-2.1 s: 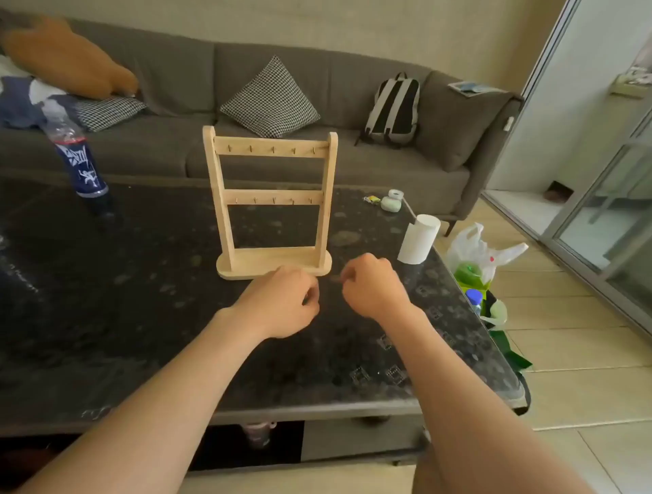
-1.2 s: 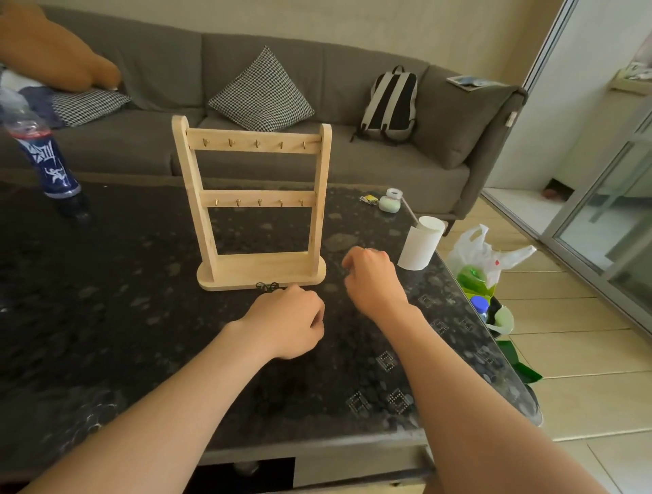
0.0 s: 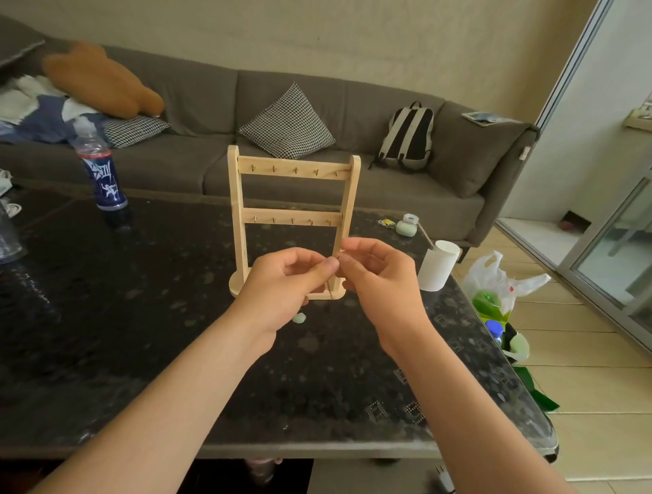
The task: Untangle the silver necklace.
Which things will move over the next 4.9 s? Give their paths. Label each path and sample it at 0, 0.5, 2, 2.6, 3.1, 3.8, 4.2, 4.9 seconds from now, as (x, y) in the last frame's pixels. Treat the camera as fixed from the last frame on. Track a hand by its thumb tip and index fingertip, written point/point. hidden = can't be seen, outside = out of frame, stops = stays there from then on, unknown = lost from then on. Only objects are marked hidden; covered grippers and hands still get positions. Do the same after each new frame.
silver necklace: (333, 279) (336, 262) (330, 277) (338, 274) (337, 271) (326, 275) (330, 277) (326, 284)
left hand: (336, 258)/(331, 259) (325, 255)/(327, 254) (331, 255)/(331, 250) (340, 269)/(344, 268) (323, 278)/(330, 266) (321, 269)/(316, 252) (325, 269)/(331, 268) (326, 265)/(332, 259)
right hand: (343, 255)/(342, 242) (348, 253)/(340, 251) (339, 261)/(329, 256) (349, 251)/(338, 254) (347, 263)/(339, 255) (337, 269)/(329, 270) (337, 269)/(326, 274) (336, 269)/(323, 279)

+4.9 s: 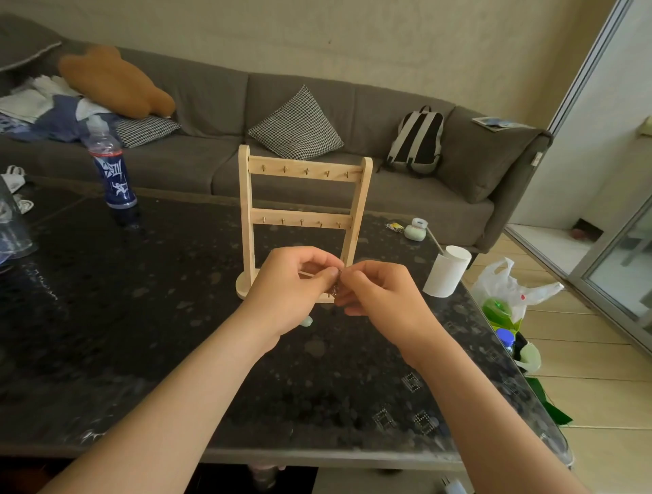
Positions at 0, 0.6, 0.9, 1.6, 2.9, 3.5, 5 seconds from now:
silver necklace: (335, 287) (344, 287) (341, 283) (337, 283) (346, 273) (332, 286) (344, 278)
left hand: (336, 269)/(342, 262) (337, 272)/(339, 268) (337, 265)/(339, 266) (336, 266)/(344, 263) (334, 276)/(342, 287) (331, 275)/(346, 273) (326, 271)/(344, 283)
right hand: (346, 273)/(333, 282) (349, 267)/(340, 272) (348, 264)/(341, 267) (348, 272)/(336, 259) (364, 264)/(354, 257) (362, 270)/(352, 278) (353, 264)/(346, 274)

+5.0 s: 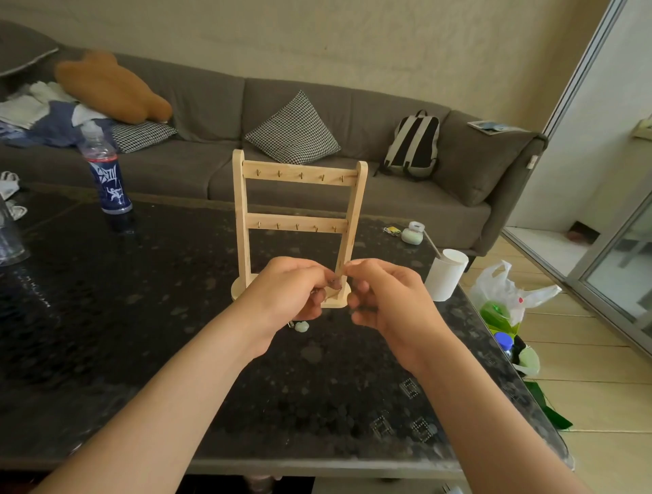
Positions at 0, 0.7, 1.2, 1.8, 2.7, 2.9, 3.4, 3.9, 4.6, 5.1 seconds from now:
silver necklace: (339, 283) (353, 285) (352, 287) (350, 292) (344, 291) (345, 291) (339, 295) (336, 300) (338, 302) (342, 295)
left hand: (321, 277)/(340, 288) (349, 280)/(355, 289) (348, 276)/(359, 279) (353, 277)/(357, 272) (342, 275)/(351, 281) (341, 275)/(351, 283) (337, 278)/(348, 294) (337, 278)/(344, 303) (336, 284)/(340, 308) (341, 279)/(343, 284)
right hand: (348, 269)/(341, 279) (368, 247)/(368, 259) (362, 249)/(350, 243) (352, 260)/(336, 255) (362, 255)/(355, 258) (364, 262)/(372, 248) (347, 282)/(345, 281) (342, 286)/(341, 287) (343, 286)/(337, 300) (349, 275)/(328, 286)

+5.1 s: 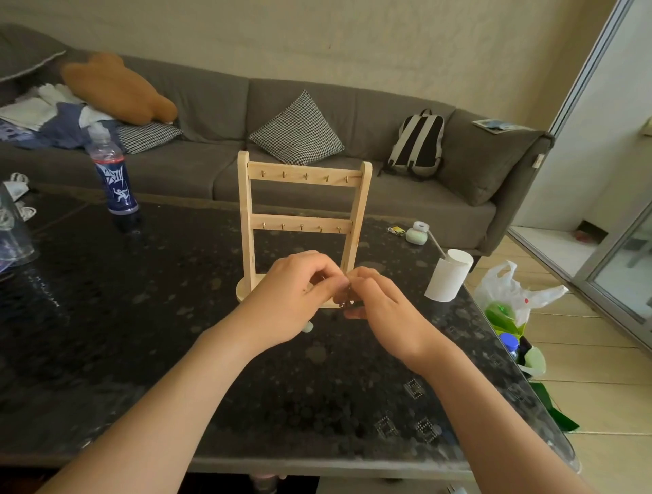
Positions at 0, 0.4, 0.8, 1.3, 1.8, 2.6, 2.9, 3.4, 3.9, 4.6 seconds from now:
silver necklace: (346, 295) (336, 286) (336, 281) (341, 283) (333, 280) (329, 291) (329, 289) (328, 285) (319, 279) (326, 279)
left hand: (345, 280)/(348, 285) (335, 264)/(336, 264) (322, 250)/(332, 270) (339, 263)/(347, 265) (329, 265)/(336, 254) (327, 271)/(334, 273) (324, 262)/(324, 290) (321, 245)/(338, 246) (321, 255)/(327, 235) (328, 268)/(322, 234)
right hand: (354, 275)/(333, 287) (344, 269)/(322, 281) (346, 267)/(328, 287) (350, 266)/(326, 279) (338, 259)/(317, 273) (334, 270)/(328, 288) (334, 274)/(330, 287) (337, 264)/(321, 278) (330, 275)/(321, 280) (331, 271)/(326, 275)

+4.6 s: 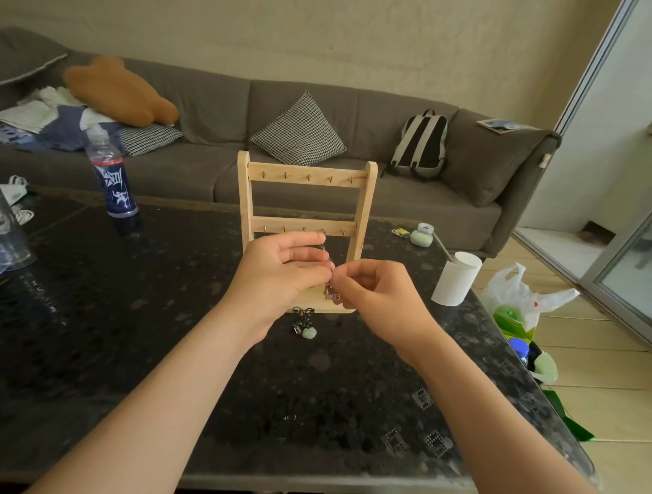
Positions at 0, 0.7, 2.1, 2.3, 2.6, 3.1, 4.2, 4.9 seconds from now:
silver necklace: (330, 284) (337, 284) (344, 294) (343, 287) (340, 278) (343, 276) (352, 287) (341, 298)
left hand: (332, 273)/(326, 237) (336, 278)/(335, 242) (338, 279)/(343, 291) (333, 275)/(342, 293) (331, 274)/(336, 294) (335, 261)/(337, 279) (347, 271)/(353, 275) (346, 271)/(351, 274)
right hand: (336, 275)/(331, 280) (348, 283)/(342, 290) (351, 277)/(347, 283) (353, 271)/(346, 281) (354, 265)/(346, 278) (356, 257)/(345, 269) (362, 261)/(356, 264) (343, 286)/(341, 294)

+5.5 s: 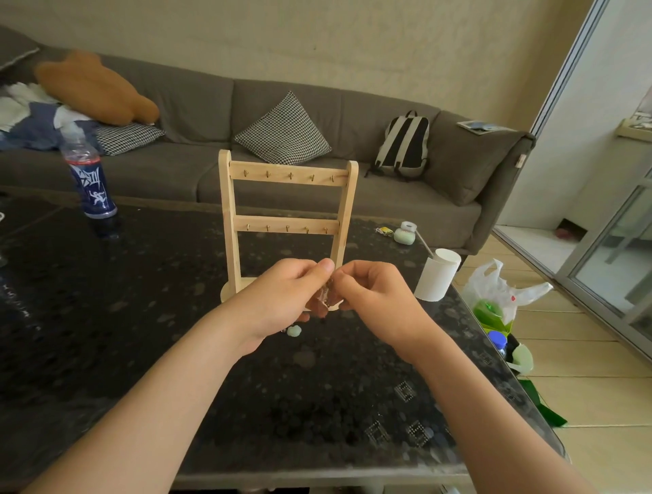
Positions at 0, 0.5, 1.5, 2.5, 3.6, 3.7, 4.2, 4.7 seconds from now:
silver necklace: (326, 293) (332, 286) (323, 287) (332, 291) (325, 275) (327, 274) (332, 280) (334, 291)
left hand: (330, 260)/(339, 280) (334, 260)/(337, 274) (324, 261)/(325, 255) (316, 275)/(337, 278) (318, 252)/(327, 269) (318, 255)/(326, 264) (329, 270)/(333, 271) (332, 281)/(330, 283)
right hand: (337, 276)/(327, 290) (344, 277)/(342, 283) (336, 274)/(326, 279) (344, 272)/(332, 294) (336, 269)/(333, 285) (339, 270)/(335, 269) (338, 271)/(333, 275) (341, 279)/(332, 284)

